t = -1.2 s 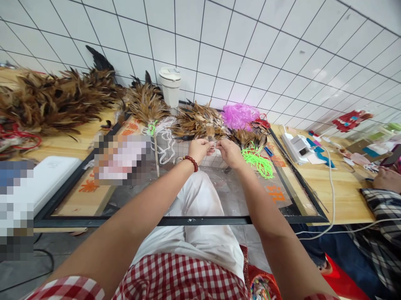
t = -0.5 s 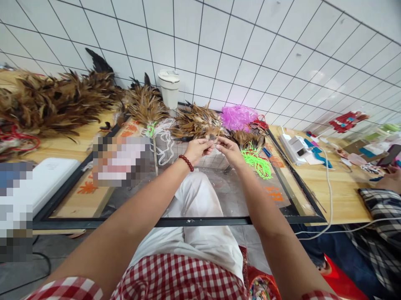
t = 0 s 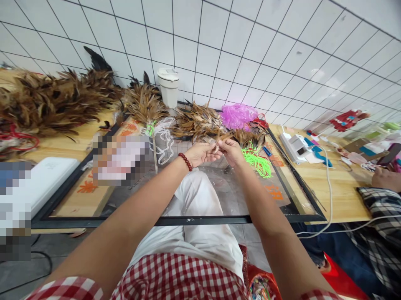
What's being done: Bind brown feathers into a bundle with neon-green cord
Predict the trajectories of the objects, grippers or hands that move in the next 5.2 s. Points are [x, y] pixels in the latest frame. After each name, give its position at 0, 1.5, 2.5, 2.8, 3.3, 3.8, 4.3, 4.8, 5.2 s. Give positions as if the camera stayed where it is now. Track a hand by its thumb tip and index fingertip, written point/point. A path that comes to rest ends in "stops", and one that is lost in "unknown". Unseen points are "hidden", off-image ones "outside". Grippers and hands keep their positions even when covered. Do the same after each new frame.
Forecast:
small bunch of brown feathers: [217, 141] [199, 131] [202, 132] [204, 132] [208, 134] [210, 134] [210, 133] [202, 129] [201, 129]
left hand: [217, 146]/[220, 150] [206, 135]/[206, 137] [209, 137]/[207, 139] [212, 138]/[210, 140] [213, 140]/[213, 142] [216, 142]/[215, 146] [216, 143]/[215, 146] [207, 134]/[206, 138] [206, 134]/[205, 137]
right hand: [218, 142]/[221, 147] [226, 149]/[215, 144] [221, 141]/[221, 143] [222, 137]/[223, 139] [224, 134]/[225, 137] [223, 134]/[222, 136] [215, 141]/[216, 137] [222, 145]/[221, 145] [220, 142]/[220, 143]

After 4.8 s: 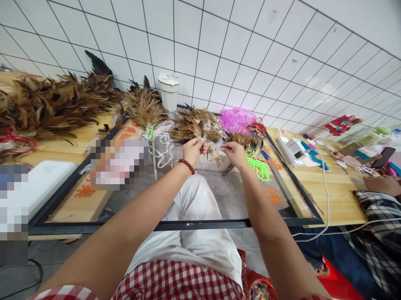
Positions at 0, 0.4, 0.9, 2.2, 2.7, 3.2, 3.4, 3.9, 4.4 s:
small bunch of brown feathers: [201, 133] [201, 133] [209, 137] [211, 137] [200, 133] [205, 137] [209, 137] [211, 138] [203, 135]
left hand: [207, 138]/[206, 142] [205, 137]/[204, 141] [213, 142]/[212, 145] [214, 145]/[213, 148] [206, 138]/[206, 141] [209, 142]/[209, 144] [211, 144]/[212, 147] [212, 148]/[212, 150] [207, 142]/[208, 144]
right hand: [221, 149]/[220, 148] [219, 146]/[220, 147] [218, 142]/[219, 144] [215, 145]/[217, 149] [214, 151]/[213, 148] [217, 141]/[218, 145] [215, 143]/[217, 146] [218, 146]/[216, 147] [220, 146]/[219, 149]

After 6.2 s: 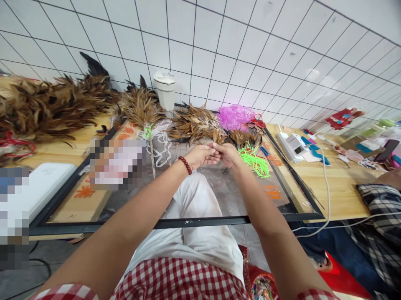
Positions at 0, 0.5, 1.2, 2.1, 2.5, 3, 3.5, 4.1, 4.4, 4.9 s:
small bunch of brown feathers: [216, 137] [208, 135] [205, 134] [192, 129] [200, 131] [211, 137] [196, 131] [207, 135] [211, 136] [196, 130]
left hand: [218, 150]/[219, 153] [209, 141]/[211, 143] [209, 141]/[210, 144] [197, 135]/[198, 138] [202, 137]/[204, 140] [214, 145]/[211, 150] [201, 137]/[202, 140] [208, 142]/[209, 144] [214, 146]/[214, 148] [199, 136]/[200, 138]
right hand: [213, 144]/[212, 147] [212, 147]/[214, 135] [215, 142]/[217, 144] [207, 155]/[207, 155] [214, 142]/[216, 146] [211, 144]/[212, 147] [212, 154]/[210, 155] [216, 140]/[216, 142] [213, 141]/[214, 143] [209, 150]/[208, 148]

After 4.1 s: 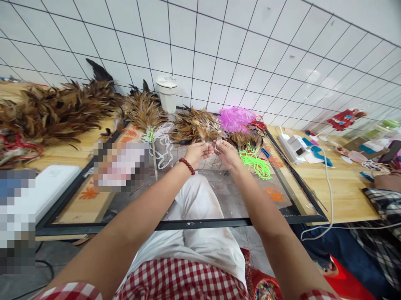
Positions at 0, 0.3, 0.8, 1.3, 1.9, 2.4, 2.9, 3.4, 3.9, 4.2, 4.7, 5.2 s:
small bunch of brown feathers: [208, 137] [212, 137] [197, 132] [200, 134] [201, 134] [201, 134] [206, 136] [204, 135] [207, 138] [209, 137] [213, 140] [216, 139]
left hand: [210, 144]/[211, 146] [215, 147]/[215, 149] [200, 137]/[201, 139] [207, 140]/[206, 142] [206, 138]/[206, 142] [205, 141]/[205, 142] [210, 143]/[208, 147] [208, 142]/[209, 146] [212, 146]/[212, 150] [211, 143]/[210, 148] [215, 147]/[214, 151] [218, 149]/[218, 152]
right hand: [217, 142]/[217, 143] [214, 143]/[215, 145] [211, 152]/[209, 150] [216, 142]/[215, 142] [221, 142]/[221, 142] [219, 148]/[217, 148] [214, 145]/[213, 141] [216, 146]/[214, 148] [219, 141]/[216, 140] [213, 145]/[214, 147] [215, 144]/[216, 149] [215, 146]/[216, 149]

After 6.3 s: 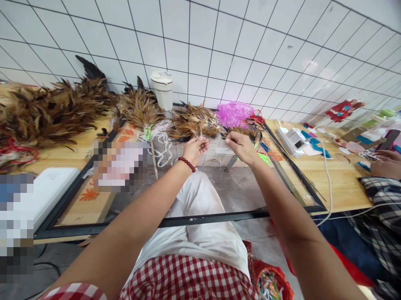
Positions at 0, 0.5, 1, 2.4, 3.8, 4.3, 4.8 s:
right hand: [225, 142]/[230, 148] [275, 197]/[268, 190] [213, 158]/[214, 160] [221, 161]/[222, 161] [206, 132]/[207, 135] [203, 131]/[206, 135] [204, 134]/[204, 137]

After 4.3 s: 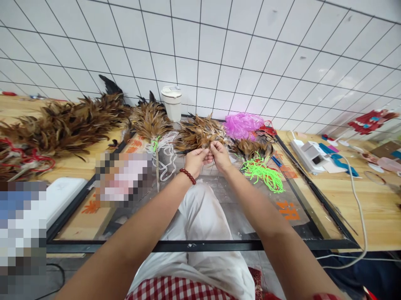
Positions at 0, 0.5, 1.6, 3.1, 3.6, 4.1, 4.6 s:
single brown feather: hidden hidden hidden hidden [213, 142] [213, 150] [212, 155]
left hand: [211, 149]/[210, 152] [210, 150]/[209, 153] [207, 149]/[209, 151] [205, 146]/[204, 148] stops
right hand: [208, 144]/[211, 147] [209, 147]/[209, 150] [206, 158]/[208, 145] [205, 148]/[205, 149] [219, 143]/[216, 140] [218, 154]/[214, 152] [221, 158]/[216, 156]

